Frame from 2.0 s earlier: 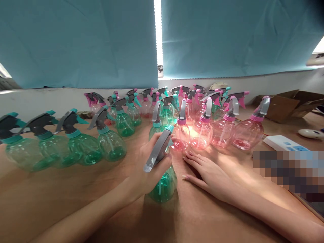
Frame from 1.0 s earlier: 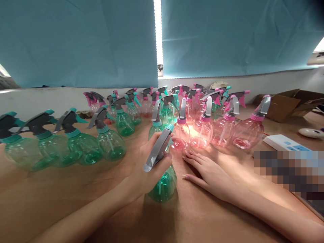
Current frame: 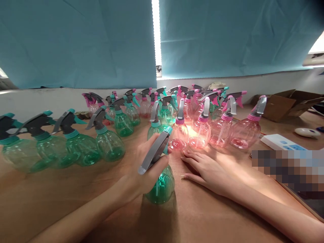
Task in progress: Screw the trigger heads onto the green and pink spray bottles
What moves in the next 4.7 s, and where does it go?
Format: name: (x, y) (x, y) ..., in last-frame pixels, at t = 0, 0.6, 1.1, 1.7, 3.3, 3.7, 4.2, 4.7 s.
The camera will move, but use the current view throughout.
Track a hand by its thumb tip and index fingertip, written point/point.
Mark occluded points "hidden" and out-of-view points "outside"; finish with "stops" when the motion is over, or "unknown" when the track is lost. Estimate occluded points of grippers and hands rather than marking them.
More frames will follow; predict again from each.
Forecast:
left hand: (166, 155)/(166, 155) (166, 155)/(169, 148) stops
right hand: (182, 177)/(180, 158) (183, 176)/(180, 159) (183, 176)/(181, 159) (183, 176)/(181, 159) (183, 177)/(181, 159) (183, 177)/(180, 158) (183, 177)/(181, 158) (175, 182)/(169, 161)

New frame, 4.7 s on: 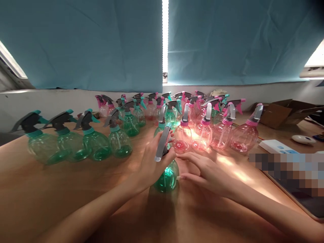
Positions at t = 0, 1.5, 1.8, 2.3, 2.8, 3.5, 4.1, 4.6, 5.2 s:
green spray bottle with grey trigger head: (165, 167) (140, 142) (140, 138) stops
green spray bottle with grey trigger head: (160, 131) (160, 131) (160, 131) (160, 131) (162, 139) (173, 176) (169, 175) (165, 164) (165, 165)
left hand: (172, 148)/(175, 140) (127, 169)/(129, 168) (132, 174)/(134, 174) (146, 169)/(148, 168) (149, 170)/(151, 169) (183, 155)/(172, 137) (172, 154)/(177, 145) (168, 147)/(172, 144) (169, 149)/(173, 144)
right hand: (180, 175)/(175, 158) (138, 143)/(143, 129) (151, 144)/(151, 135) (160, 137)/(167, 124) (157, 139)/(164, 130) (166, 182)/(174, 162) (182, 193)/(175, 165) (185, 194)/(176, 164) (185, 189)/(177, 165)

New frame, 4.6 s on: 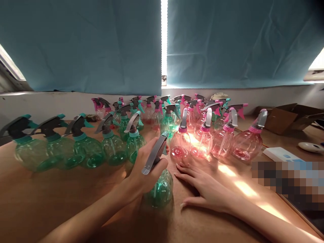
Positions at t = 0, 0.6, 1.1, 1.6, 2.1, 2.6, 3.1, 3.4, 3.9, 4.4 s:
green spray bottle with grey trigger head: (158, 180) (159, 180) (158, 181) (159, 181) (158, 181) (159, 180) (160, 181) (161, 182) (164, 191) (164, 190)
left hand: (164, 158)/(168, 155) (165, 160)/(169, 154) (167, 159)/(170, 151) (167, 159)/(171, 149) (167, 159)/(165, 156) (167, 158)/(164, 157) (166, 159)/(170, 151) (165, 159)/(170, 151) (167, 166)/(169, 162) (169, 164)/(165, 165)
right hand: (182, 211)/(174, 174) (182, 205)/(175, 175) (181, 200)/(175, 175) unknown

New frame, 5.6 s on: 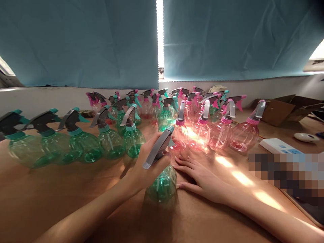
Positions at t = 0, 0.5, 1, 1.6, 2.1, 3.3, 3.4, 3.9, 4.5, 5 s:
left hand: (170, 154)/(173, 147) (169, 154)/(173, 149) (166, 156)/(172, 150) (165, 157)/(170, 152) (167, 153)/(170, 143) (168, 153)/(171, 146) (168, 153)/(171, 146) (165, 156)/(170, 151) (164, 155)/(168, 155) (167, 152)/(170, 146)

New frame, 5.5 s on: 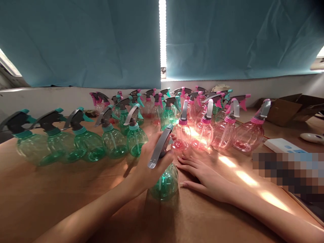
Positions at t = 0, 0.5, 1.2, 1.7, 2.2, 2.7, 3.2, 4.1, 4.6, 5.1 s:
green spray bottle with grey trigger head: (164, 171) (163, 172) (163, 172) (162, 173) (161, 173) (164, 172) (162, 162) (159, 137) stops
left hand: (171, 151)/(174, 142) (171, 151)/(174, 140) (170, 151)/(173, 141) (168, 153)/(172, 151) (173, 148)/(173, 146) (175, 145)/(175, 135) (154, 163)/(151, 148) (143, 164)/(143, 162) (147, 171)/(150, 169) (170, 169)/(174, 167)

